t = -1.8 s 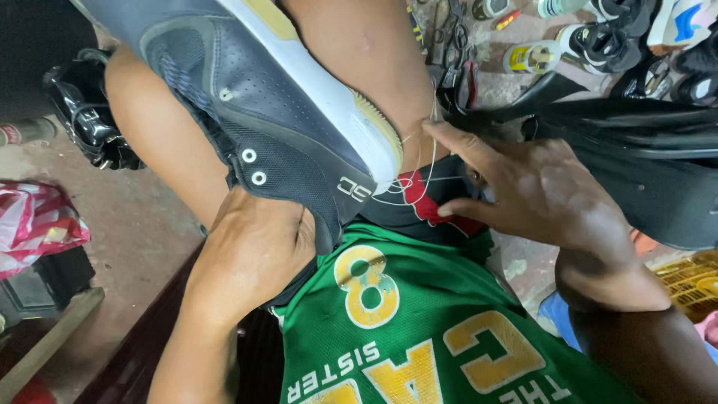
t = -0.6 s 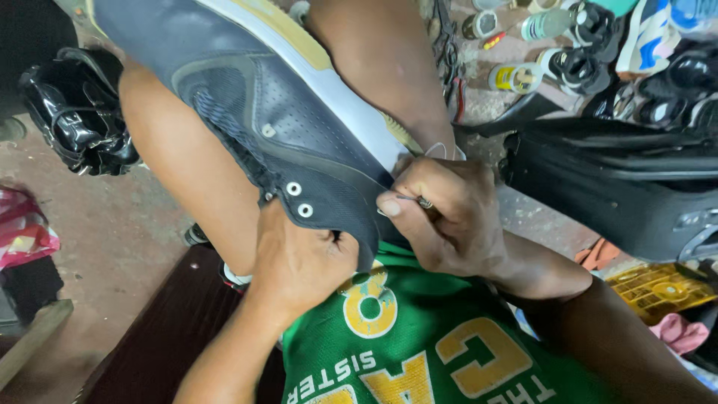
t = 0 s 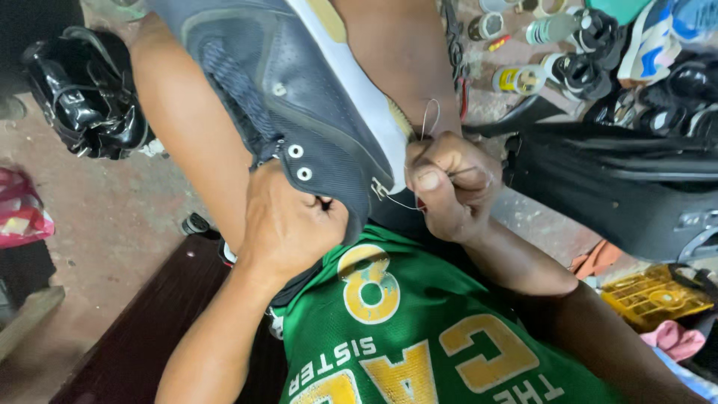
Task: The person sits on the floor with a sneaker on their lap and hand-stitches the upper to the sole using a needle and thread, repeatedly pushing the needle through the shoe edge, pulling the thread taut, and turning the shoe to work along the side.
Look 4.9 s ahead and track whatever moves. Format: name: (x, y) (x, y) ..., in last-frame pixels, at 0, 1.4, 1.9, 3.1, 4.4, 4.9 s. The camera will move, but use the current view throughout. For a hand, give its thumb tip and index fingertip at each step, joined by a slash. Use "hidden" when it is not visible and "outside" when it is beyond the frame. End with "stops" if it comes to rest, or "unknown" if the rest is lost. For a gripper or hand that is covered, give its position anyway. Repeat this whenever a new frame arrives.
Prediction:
navy sneaker with white sole: (286, 84) (284, 78) (295, 81) (347, 76) (270, 232) (228, 135)
stitching awl with yellow handle: (477, 172) (431, 163) (468, 147) hidden hidden hidden
white thread: (415, 168) (415, 107) (429, 132) hidden (444, 238) (434, 222)
left hand: (339, 189)/(332, 199) (326, 192)/(327, 197) (354, 228)/(332, 188) (264, 277)/(273, 219) (242, 256)/(215, 222) (181, 271)/(160, 240)
right hand: (425, 170)/(425, 184) (396, 151)/(418, 169) (509, 96)/(460, 94) (509, 221)/(447, 159) (413, 225)/(383, 150) (386, 107)/(353, 123)

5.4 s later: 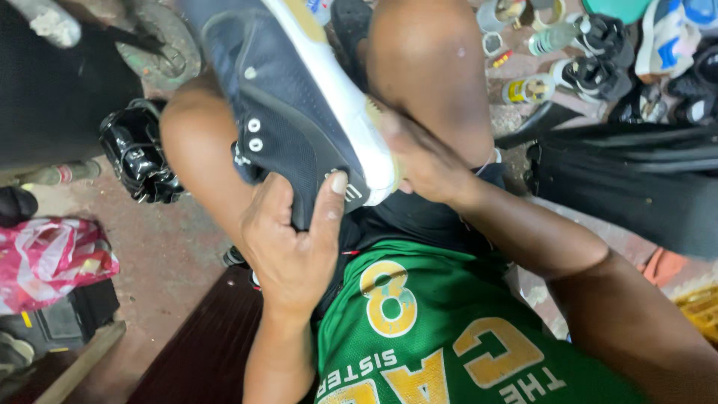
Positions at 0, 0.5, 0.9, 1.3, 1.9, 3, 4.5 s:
navy sneaker with white sole: (286, 84) (278, 70) (273, 74) (268, 80) (256, 83) (266, 104) (270, 114)
stitching awl with yellow handle: hidden hidden (423, 186) (413, 184) (366, 158) (424, 154) hidden
white thread: (431, 210) (417, 193) (379, 197) (379, 197) (379, 197) (331, 198) (401, 201)
left hand: (336, 179)/(309, 154) (316, 156)/(295, 135) (318, 156)/(283, 117) (323, 155)/(297, 165) (338, 156)/(318, 165) (320, 231)/(284, 180) (321, 188)/(332, 177)
right hand: (386, 121)/(350, 99) (475, 143)/(458, 143) (401, 180)/(376, 163) (401, 177)/(374, 160) (407, 172)/(376, 156) (404, 160)/(405, 157) (413, 186)/(391, 171)

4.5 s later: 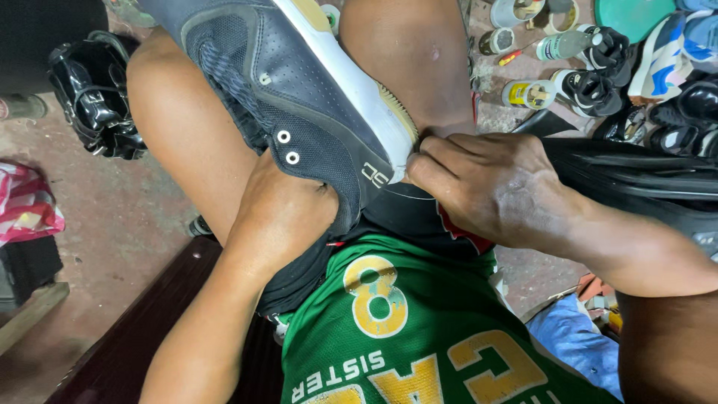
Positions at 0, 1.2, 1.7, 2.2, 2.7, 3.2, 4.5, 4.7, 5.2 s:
navy sneaker with white sole: (286, 79) (308, 74) (317, 77) (329, 74) (332, 70) (332, 70) (332, 70) (340, 63) (322, 71)
stitching awl with yellow handle: hidden hidden hidden hidden hidden hidden (450, 204) (515, 196) (567, 80)
white thread: (415, 198) (432, 179) (424, 190) (438, 188) (417, 189) (399, 197) (380, 197) (424, 194) (442, 161)
left hand: (332, 173)/(346, 162) (305, 198)/(304, 185) (402, 207)/(406, 178) (397, 201)/(404, 182) (392, 206)/(400, 182) (387, 205)/(389, 164) (376, 194)/(389, 153) (424, 208)/(443, 140) (446, 239)/(402, 112)
right hand: (435, 185)/(417, 167) (456, 176)/(516, 165) (441, 196)/(480, 184) (464, 194)/(471, 195) (465, 198)/(466, 175) (472, 191)/(466, 186) (422, 216)/(425, 179) (475, 209)/(476, 203) (537, 82)/(546, 79)

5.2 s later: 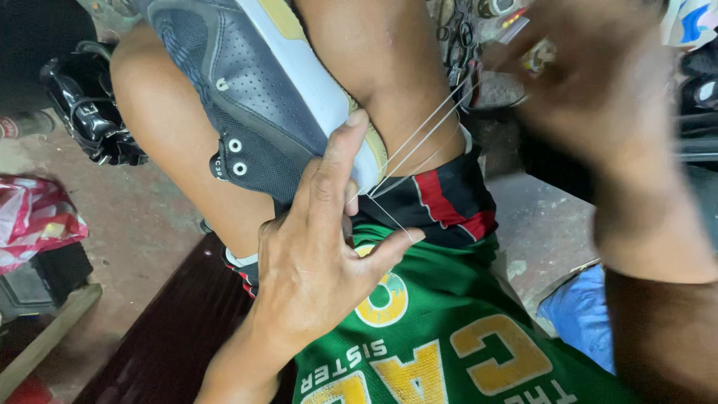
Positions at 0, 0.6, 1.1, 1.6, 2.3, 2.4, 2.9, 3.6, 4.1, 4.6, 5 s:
navy sneaker with white sole: (252, 84) (257, 88) (260, 98) (269, 80) (270, 79) (264, 85) (264, 84) (271, 94) (280, 97) (239, 52) (265, 83)
stitching awl with yellow handle: (538, 56) (422, 204) (432, 192) (406, 179) (419, 173) (414, 175) (409, 178) (430, 178) (399, 164) (355, 145) (391, 142)
white thread: (409, 157) (384, 207) (409, 182) (215, 200) (185, 181) (186, 183) (187, 182) (189, 182) (189, 185) (174, 176) (181, 183)
left hand: (414, 243)/(346, 119) (416, 233)/(345, 106) (283, 209)/(283, 210) (126, 190)/(108, 252) (301, 200)/(293, 200) (304, 201)/(291, 214) (291, 189)/(293, 188) (286, 194)/(292, 195) (313, 196)/(316, 186) (304, 179)/(305, 180) (302, 187)/(282, 207)
right hand: (506, 62)/(516, 57) (438, 184)/(423, 165) (390, 233)/(399, 159) (347, 205)/(372, 151) (357, 199)/(382, 141) (357, 200)/(380, 143) (353, 197)/(372, 140) (399, 194)/(414, 157) (395, 185)/(405, 200) (309, 126)/(342, 143) (351, 132)/(374, 151)

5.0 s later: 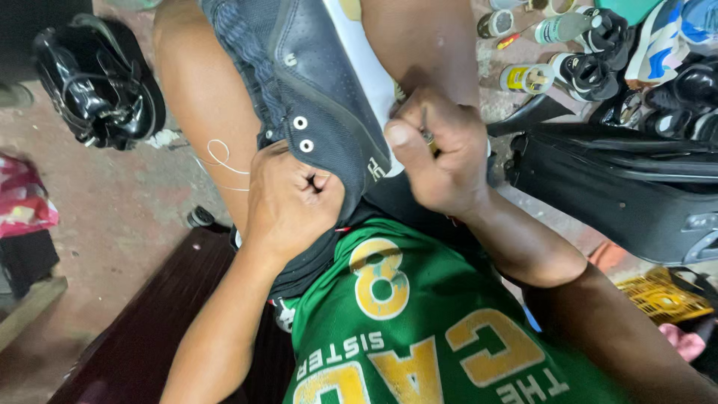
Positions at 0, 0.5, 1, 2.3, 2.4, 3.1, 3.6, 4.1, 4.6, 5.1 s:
navy sneaker with white sole: (309, 73) (322, 76) (321, 69) (308, 68) (307, 68) (315, 77) (296, 83) (316, 77) (325, 70) (310, 76)
stitching awl with yellow handle: (427, 137) (444, 165) (459, 191) (402, 157) (409, 157) (462, 157) (452, 160) (474, 151) (487, 146) hidden
white thread: (221, 159) (234, 166) (232, 165) (232, 165) (232, 165) (341, 192) (317, 196) (263, 198) (320, 214) (221, 168)
left hand: (329, 175)/(310, 192) (366, 190)/(319, 203) (363, 180)/(321, 208) (376, 167)/(366, 179) (369, 166)/(360, 183) (291, 198)/(237, 165) (269, 156)/(235, 137) (251, 219)/(244, 216) (281, 237)/(277, 234) (329, 174)/(329, 179)
right hand: (392, 124)/(408, 145) (510, 157)/(478, 138) (439, 183)/(419, 160) (436, 180)/(411, 160) (428, 177)/(406, 158) (436, 160)/(441, 153) (426, 161)/(435, 155) (449, 157)/(448, 150) (458, 152)/(458, 147) (435, 168)/(444, 167)

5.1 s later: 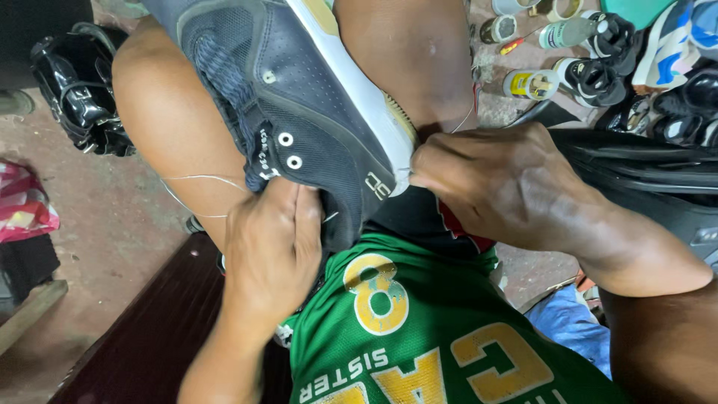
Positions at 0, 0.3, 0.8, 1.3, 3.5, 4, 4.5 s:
navy sneaker with white sole: (292, 84) (283, 90) (293, 93) (300, 85) (310, 85) stops
stitching awl with yellow handle: hidden hidden hidden hidden hidden (434, 223) (431, 190)
white thread: (202, 180) (201, 179) (189, 176) (190, 174) (432, 177) (409, 215) (419, 189)
left hand: (312, 186)/(314, 191) (327, 181)/(344, 168) (331, 190)/(340, 178) (343, 186)/(354, 173) (445, 247)/(381, 133) (432, 244)/(388, 149) (314, 199)/(299, 210)
right hand: (426, 181)/(434, 181) (442, 195)/(421, 174) (443, 184)/(426, 169) (432, 173)/(474, 158) unknown

